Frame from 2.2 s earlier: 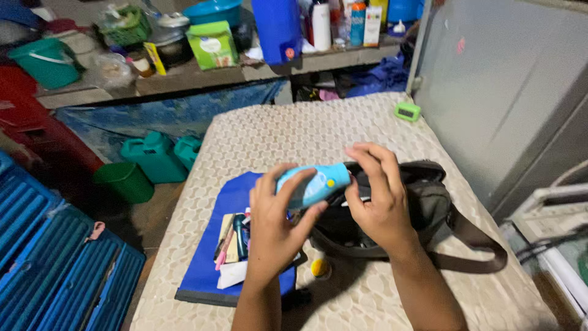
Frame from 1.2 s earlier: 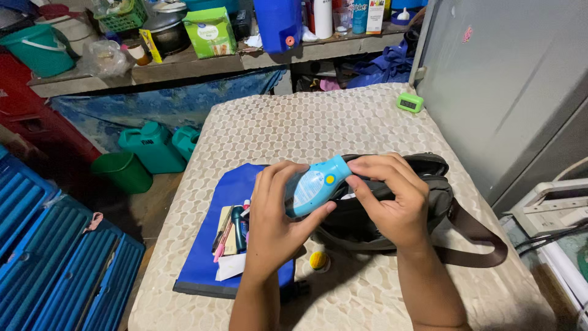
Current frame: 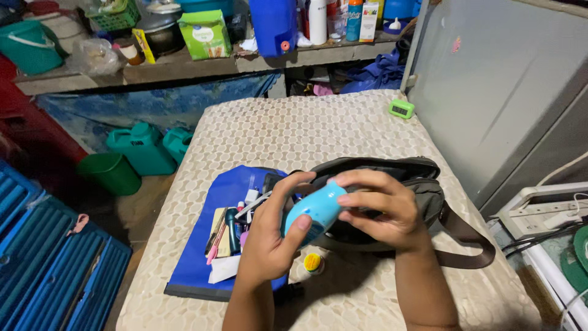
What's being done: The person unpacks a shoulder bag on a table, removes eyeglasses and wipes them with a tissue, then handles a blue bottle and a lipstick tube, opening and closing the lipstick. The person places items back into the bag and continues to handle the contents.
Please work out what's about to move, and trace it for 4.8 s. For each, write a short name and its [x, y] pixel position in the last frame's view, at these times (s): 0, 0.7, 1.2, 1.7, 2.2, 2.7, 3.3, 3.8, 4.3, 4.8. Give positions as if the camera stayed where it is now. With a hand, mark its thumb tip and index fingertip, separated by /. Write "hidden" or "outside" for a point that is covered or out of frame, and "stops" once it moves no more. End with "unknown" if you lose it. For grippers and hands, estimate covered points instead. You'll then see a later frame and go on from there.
light blue cologne bottle: [315, 211] [325, 201] [325, 201] [329, 191] [329, 182] [327, 176] [332, 182] [335, 186] [334, 180] [331, 173]
left hand: [308, 218]/[307, 177] [340, 219]/[317, 180] [326, 209]/[317, 187] [322, 215]/[318, 181] [322, 211]/[302, 160] [317, 206]/[298, 151] [337, 224]/[318, 164] [336, 235]/[318, 168] [324, 219]/[310, 171] [310, 209]/[307, 166]
right hand: [339, 217]/[342, 199] [355, 187]/[350, 176] [354, 205]/[352, 178] [350, 204]/[356, 172] [355, 196]/[365, 165] [354, 184]/[362, 152] [360, 180]/[382, 128] [359, 184]/[376, 137] [358, 182]/[377, 136] [358, 182]/[368, 145]

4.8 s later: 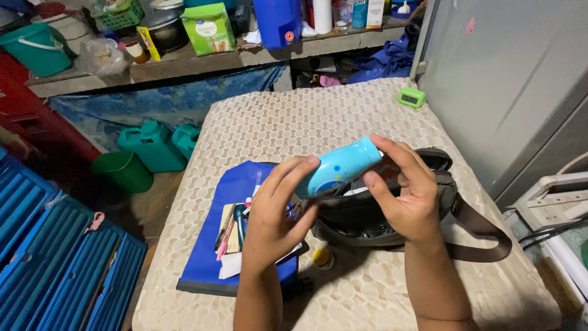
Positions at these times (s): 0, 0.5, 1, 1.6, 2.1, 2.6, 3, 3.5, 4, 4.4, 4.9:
light blue cologne bottle: [338, 168] [325, 168] [324, 144] [314, 152] [321, 152] [352, 168] [351, 167] [349, 162] [312, 158] [289, 155] [285, 154]
left hand: [317, 205]/[313, 162] [330, 215]/[308, 155] [310, 181]/[300, 145] [310, 190]/[293, 141] [282, 172]/[335, 162] [329, 208]/[343, 195] [345, 209]/[325, 161] [345, 208]/[324, 160] [286, 182]/[298, 146] [257, 180]/[283, 144] [250, 174]/[282, 144]
right hand: [366, 176]/[376, 138] [356, 189]/[360, 151] [345, 193]/[349, 163] [352, 209]/[362, 172] [354, 184]/[373, 142] [371, 175]/[375, 131] [387, 163]/[378, 130] [356, 178]/[369, 138] [349, 186]/[359, 192] [350, 204]/[337, 196] [342, 197]/[339, 203]

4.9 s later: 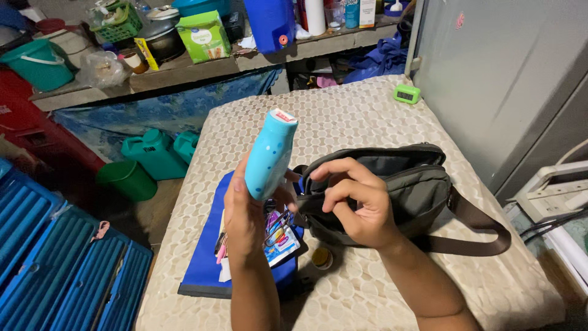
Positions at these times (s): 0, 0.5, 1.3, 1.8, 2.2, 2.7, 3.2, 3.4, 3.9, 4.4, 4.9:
light blue cologne bottle: [270, 156] [310, 158] [312, 159] [314, 172] [320, 181] [320, 184] [309, 157] [315, 148] [284, 169] [299, 173] [311, 158]
left hand: [234, 179]/[267, 147] [283, 178]/[288, 152] [319, 200]/[297, 163] [277, 180]/[279, 160] [315, 197]/[303, 156] [316, 210]/[308, 167] [293, 178]/[285, 157] [298, 186]/[287, 162] [298, 185]/[281, 150] [299, 188]/[277, 153] [297, 184]/[264, 152]
right hand: [330, 196]/[327, 202] [321, 193]/[329, 162] [321, 189]/[315, 163] [321, 192]/[347, 152] [316, 202]/[340, 167] [335, 197]/[336, 165] [335, 194]/[345, 169] [338, 185]/[354, 155] [333, 197]/[317, 193] [340, 192]/[344, 165] [360, 171]/[368, 152]

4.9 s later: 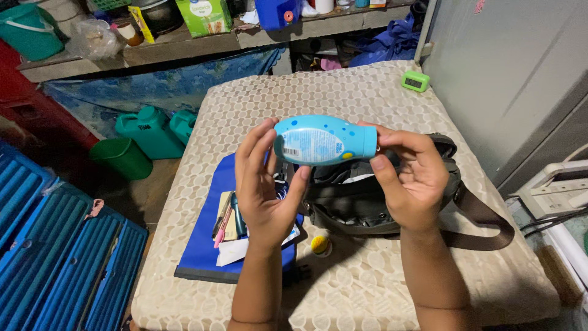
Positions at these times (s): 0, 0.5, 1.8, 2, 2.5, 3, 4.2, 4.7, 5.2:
light blue cologne bottle: [323, 141] [339, 154] [318, 159] [339, 162] [335, 156] [351, 166] [328, 151] [333, 153] [358, 162]
left hand: [306, 168]/[273, 131] [331, 188]/[305, 136] [313, 190]/[332, 183] [326, 203]/[329, 167] [321, 192]/[290, 183] [350, 211]/[302, 209] [323, 180]/[310, 136] [342, 193]/[302, 145] [353, 215]/[328, 166]
right hand: [375, 157]/[385, 137] [382, 153]/[390, 141] [351, 158]/[358, 125] [371, 155]/[371, 116] [361, 162]/[374, 121] [373, 163]/[392, 116] [367, 142]/[352, 122] [362, 159]/[372, 110] [392, 143]/[382, 116]

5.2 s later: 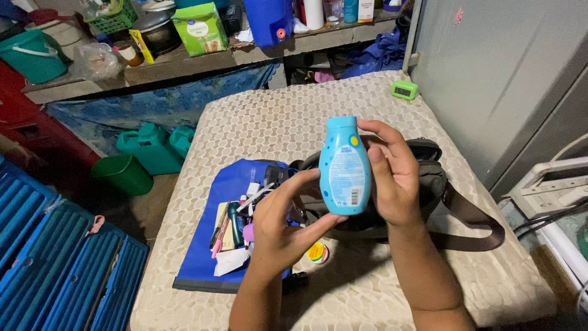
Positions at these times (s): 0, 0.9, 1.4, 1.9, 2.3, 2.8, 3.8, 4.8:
light blue cologne bottle: [345, 167] [337, 182] [333, 181] [325, 177] [326, 179] [328, 179] [334, 192] [258, 204]
left hand: [342, 217]/[316, 171] [350, 228]/[294, 154] [347, 230]/[286, 155] [343, 225]/[283, 150] [344, 227]/[284, 152] [345, 226]/[290, 149] [359, 235]/[308, 160] [272, 230]/[260, 191]
right hand: [374, 149]/[365, 124] [380, 186]/[352, 163] [379, 191]/[349, 171] [371, 194]/[344, 173] [369, 199]/[346, 180] [368, 204]/[348, 191] [365, 191]/[344, 146] [347, 194]/[342, 178]

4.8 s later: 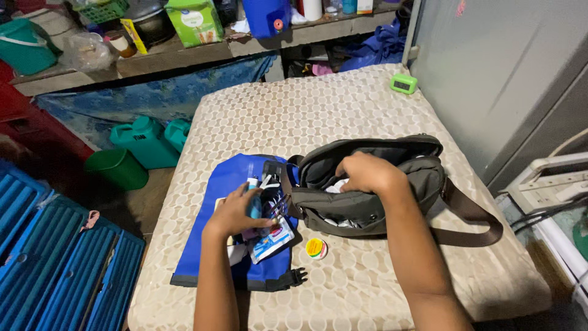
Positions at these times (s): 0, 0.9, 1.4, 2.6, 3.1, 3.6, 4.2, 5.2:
light blue cologne bottle: [254, 200] [254, 206] [282, 184] [309, 166] [311, 161] [314, 160] [302, 166] [293, 180]
left hand: [268, 227]/[256, 188] [266, 231]/[256, 184] [301, 224]/[247, 149] [328, 216]/[284, 124] [326, 203]/[285, 127] [316, 197]/[282, 122] [312, 208]/[266, 120] [301, 219]/[264, 141]
right hand: [344, 190]/[339, 174] [334, 194]/[337, 188] [342, 189]/[334, 185] [319, 167]/[317, 133] [310, 176]/[323, 127] [297, 180]/[319, 127] [315, 193]/[324, 139] [321, 191]/[311, 161]

